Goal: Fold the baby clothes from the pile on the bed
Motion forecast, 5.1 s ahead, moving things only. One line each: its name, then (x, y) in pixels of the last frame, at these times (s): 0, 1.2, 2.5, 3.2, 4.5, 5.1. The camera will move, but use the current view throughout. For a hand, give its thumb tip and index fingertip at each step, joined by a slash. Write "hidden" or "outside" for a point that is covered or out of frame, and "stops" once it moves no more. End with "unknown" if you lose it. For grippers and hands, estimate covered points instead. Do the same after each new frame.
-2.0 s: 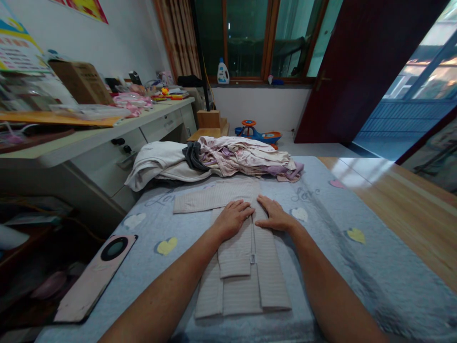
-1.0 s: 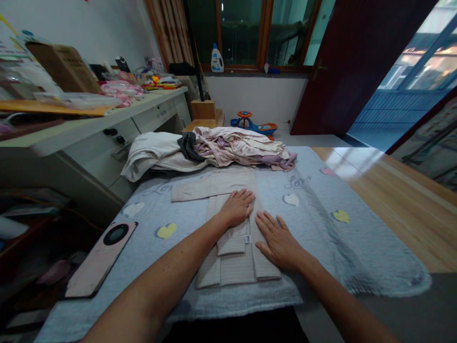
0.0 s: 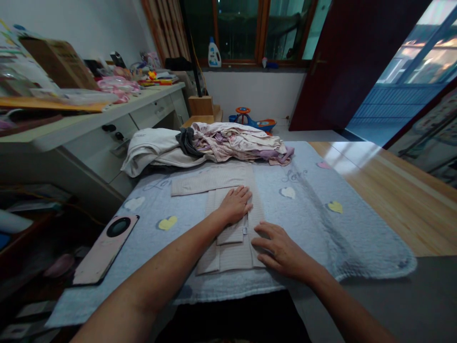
left hand: (251, 205)/(252, 194) (253, 208)/(251, 195) (182, 184)/(175, 177) (187, 172)/(184, 170) (230, 204)/(234, 203) (233, 213)/(237, 211)
right hand: (260, 255)/(252, 248) (245, 176)/(245, 169) (234, 182)/(233, 174) (237, 177)/(237, 169) (244, 175)/(243, 167) (245, 172)/(243, 166)

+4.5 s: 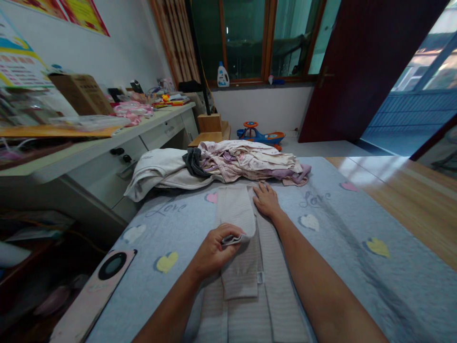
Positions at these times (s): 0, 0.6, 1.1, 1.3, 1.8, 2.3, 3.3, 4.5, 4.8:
left hand: (240, 244)/(246, 241) (244, 256)/(249, 252) (244, 258)/(251, 254) (246, 258)/(253, 256) (246, 262)/(256, 258) (250, 266)/(258, 263) (258, 278)/(263, 277) (245, 211)/(245, 200) (244, 212)/(245, 203)

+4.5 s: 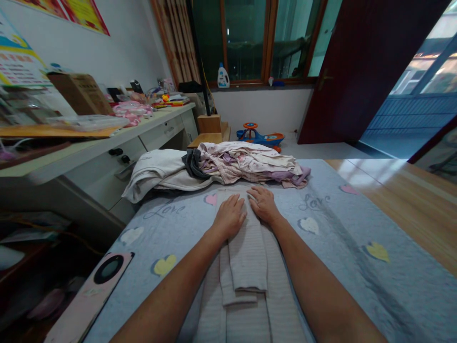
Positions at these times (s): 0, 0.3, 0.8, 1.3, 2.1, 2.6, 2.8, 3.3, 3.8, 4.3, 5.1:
left hand: (244, 213)/(244, 202) (244, 214)/(245, 205) (233, 209)/(235, 208) (236, 208)/(238, 207) (231, 215)/(237, 211) (229, 214)/(235, 215) (230, 214)/(235, 213) (232, 216)/(239, 212) (225, 215)/(237, 213) (248, 224)/(249, 208) (248, 225)/(247, 209)

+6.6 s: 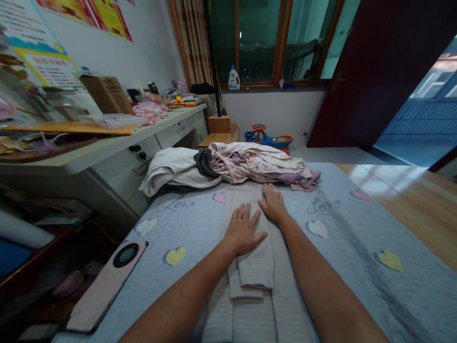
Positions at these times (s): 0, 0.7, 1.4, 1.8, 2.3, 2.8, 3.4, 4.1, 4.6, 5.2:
left hand: (266, 234)/(260, 210) (263, 229)/(251, 208) (260, 228)/(254, 209) (257, 227)/(254, 210) (253, 245)/(256, 232) (253, 250)/(255, 234) (257, 257)/(256, 237) (264, 281)/(261, 245) (264, 283)/(264, 247) (257, 232)/(261, 227)
right hand: (259, 201)/(261, 188) (259, 205)/(256, 194) (264, 218)/(257, 204) (262, 238)/(257, 222) (260, 255)/(257, 239) (273, 292)/(259, 281) (273, 289)/(265, 290) (265, 229)/(258, 217) (254, 206)/(258, 199) (262, 202)/(259, 192)

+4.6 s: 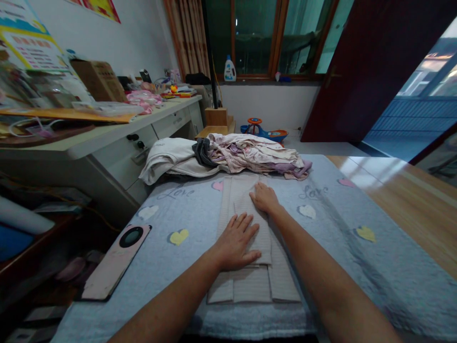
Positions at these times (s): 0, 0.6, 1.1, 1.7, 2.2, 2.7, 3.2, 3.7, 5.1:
left hand: (260, 255)/(260, 227) (254, 213)/(257, 210) (259, 206)/(257, 193) (260, 206)/(259, 195) (260, 206)/(258, 194) (258, 205)/(252, 193) (258, 205)/(252, 193) (258, 205)/(252, 192) (254, 208)/(250, 194)
right hand: (250, 193)/(254, 187) (258, 189)/(256, 181) (258, 190)/(256, 182) (257, 186)/(258, 180) (257, 188)/(254, 179) (257, 188)/(257, 180) (259, 190)/(257, 181) stops

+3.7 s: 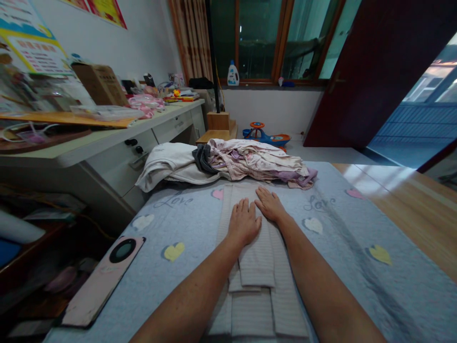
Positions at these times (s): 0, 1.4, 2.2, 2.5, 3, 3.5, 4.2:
left hand: (260, 217)/(254, 202) (256, 220)/(251, 204) (239, 212)/(242, 203) (238, 201)/(237, 191) (239, 196)/(239, 189) (247, 203)/(250, 197) (253, 204)/(250, 194)
right hand: (256, 201)/(255, 191) (258, 201)/(255, 192) (245, 218)/(245, 203) (244, 219)/(244, 204) (245, 219)/(248, 203) (258, 213)/(252, 208) (261, 213)/(260, 197)

